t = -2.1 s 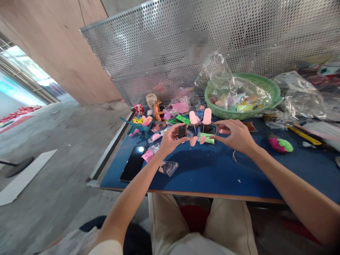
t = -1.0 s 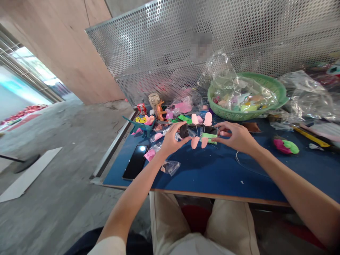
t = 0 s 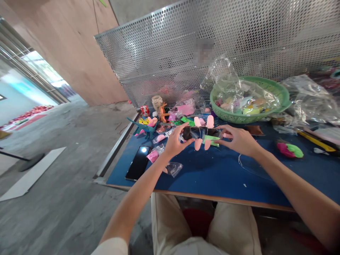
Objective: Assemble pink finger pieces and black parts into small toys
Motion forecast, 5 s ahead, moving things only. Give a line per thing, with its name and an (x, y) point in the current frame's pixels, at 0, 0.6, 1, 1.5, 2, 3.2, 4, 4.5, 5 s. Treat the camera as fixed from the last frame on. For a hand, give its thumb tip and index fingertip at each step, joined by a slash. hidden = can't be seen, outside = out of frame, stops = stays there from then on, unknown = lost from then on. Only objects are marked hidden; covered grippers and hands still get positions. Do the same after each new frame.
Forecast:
wire toy figure with pink limbs and black clay head: (202, 134) (203, 132) (203, 133) (203, 133) (204, 130) (202, 133) (208, 136) (208, 137) (207, 140)
left hand: (195, 140)/(190, 124) (189, 131)/(188, 128) (190, 132)/(189, 127) (192, 134)/(188, 124) (189, 131)/(192, 130) (192, 133)/(187, 127) (196, 137)/(193, 131) (195, 137)/(193, 132) (192, 135)/(191, 130)
right hand: (215, 140)/(216, 129) (216, 139)/(217, 128) (215, 139)/(217, 129) (215, 139)/(217, 129) (216, 137)/(218, 128) (215, 139)/(217, 129) (214, 134)/(218, 139) (213, 134)/(217, 137) (216, 136)/(214, 137)

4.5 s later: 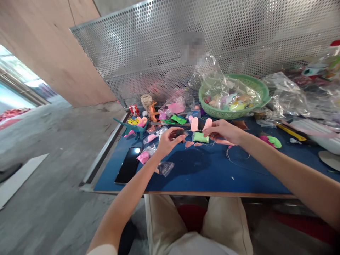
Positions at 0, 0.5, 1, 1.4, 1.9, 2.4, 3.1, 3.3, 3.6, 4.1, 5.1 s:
wire toy figure with pink limbs and black clay head: (197, 135) (196, 137) (196, 142) (197, 144) (196, 135) (200, 136) (199, 139) (198, 140) (194, 141) (198, 140) (197, 136)
left hand: (184, 135)/(183, 131) (181, 133)/(180, 129) (179, 133)/(181, 131) (181, 136)/(183, 132) (181, 137)/(179, 128) (187, 143)/(182, 126) (187, 146)/(187, 133) (187, 147)/(188, 134) (186, 148)/(184, 135) (187, 143)/(186, 134) (182, 136)/(183, 129)
right hand: (201, 132)/(205, 134) (204, 133)/(202, 134) (207, 141)/(201, 135) (210, 142)/(205, 137) (212, 126)/(202, 129) (214, 140)/(206, 131) (215, 131)/(210, 124) (203, 139)/(197, 129) (185, 147)/(181, 131) (200, 130)/(202, 123) (211, 131)/(207, 134)

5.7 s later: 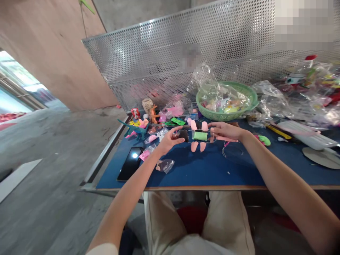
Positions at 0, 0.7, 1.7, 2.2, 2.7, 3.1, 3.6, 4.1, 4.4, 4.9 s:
left hand: (185, 140)/(182, 127) (189, 145)/(184, 128) (187, 144)/(183, 126) (185, 137)/(182, 126) (189, 143)/(180, 125) (187, 139)/(181, 127) (180, 131)/(181, 130) (181, 132)/(181, 129) (180, 131)/(179, 131) (182, 138)/(178, 128)
right hand: (209, 130)/(202, 130) (208, 130)/(203, 131) (207, 130)/(206, 133) (205, 130)/(205, 133) (206, 130)/(205, 132) (206, 130)/(206, 132) (207, 130)/(206, 131) (206, 126)/(206, 125) (179, 145)/(175, 130) (179, 141)/(179, 130)

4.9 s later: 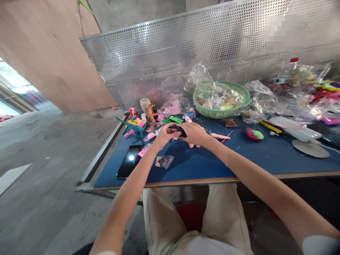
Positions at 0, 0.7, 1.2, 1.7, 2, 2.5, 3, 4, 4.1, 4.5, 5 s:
left hand: (181, 133)/(177, 125) (178, 132)/(178, 130) (180, 130)/(180, 126) (180, 130)/(179, 125) (180, 135)/(179, 126) (181, 130)/(180, 127) (185, 132)/(183, 129) (184, 137)/(181, 127) (185, 137)/(181, 127) (183, 142)/(181, 126) (181, 138)/(182, 127)
right hand: (178, 137)/(177, 127) (177, 136)/(180, 130) (177, 135)/(179, 130) (177, 135)/(180, 127) (180, 140)/(178, 125) (184, 140)/(181, 123) (182, 137)/(180, 127) (185, 135)/(181, 127) (185, 135)/(181, 128) (186, 133)/(186, 135) (183, 135)/(185, 138)

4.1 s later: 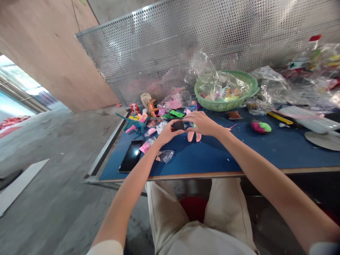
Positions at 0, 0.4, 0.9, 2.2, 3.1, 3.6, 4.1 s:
wire toy figure with pink limbs and black clay head: (193, 127) (193, 127) (193, 128) (194, 127) (184, 120) (181, 115) (181, 117)
left hand: (185, 131)/(181, 121) (183, 137)/(182, 120) (182, 132)/(182, 121) (183, 134)/(182, 122) (176, 122)/(174, 115) (169, 117)/(170, 113) (169, 116)/(172, 116)
right hand: (186, 129)/(182, 122) (187, 127)/(187, 129) (183, 130)/(185, 132) (203, 136)/(198, 122) (193, 116)/(191, 114) (190, 105)/(187, 106) unknown

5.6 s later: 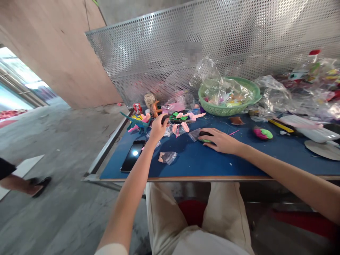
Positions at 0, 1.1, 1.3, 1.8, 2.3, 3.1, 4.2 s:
light green clay packet: (208, 141) hidden hidden hidden hidden hidden (216, 130)
black clay lump: (206, 134) (216, 125) stops
left hand: (169, 118)/(169, 115) (173, 122)/(173, 117) (174, 124)/(176, 118) (177, 122)/(177, 116) (176, 122)/(177, 116) (168, 114)/(170, 114) (167, 115)/(168, 114)
right hand: (205, 144)/(197, 139) (184, 122)/(181, 122) (184, 124)/(181, 123) (185, 117)/(184, 117) (184, 117)/(183, 117) (187, 127)/(178, 117) (174, 129)/(162, 122)

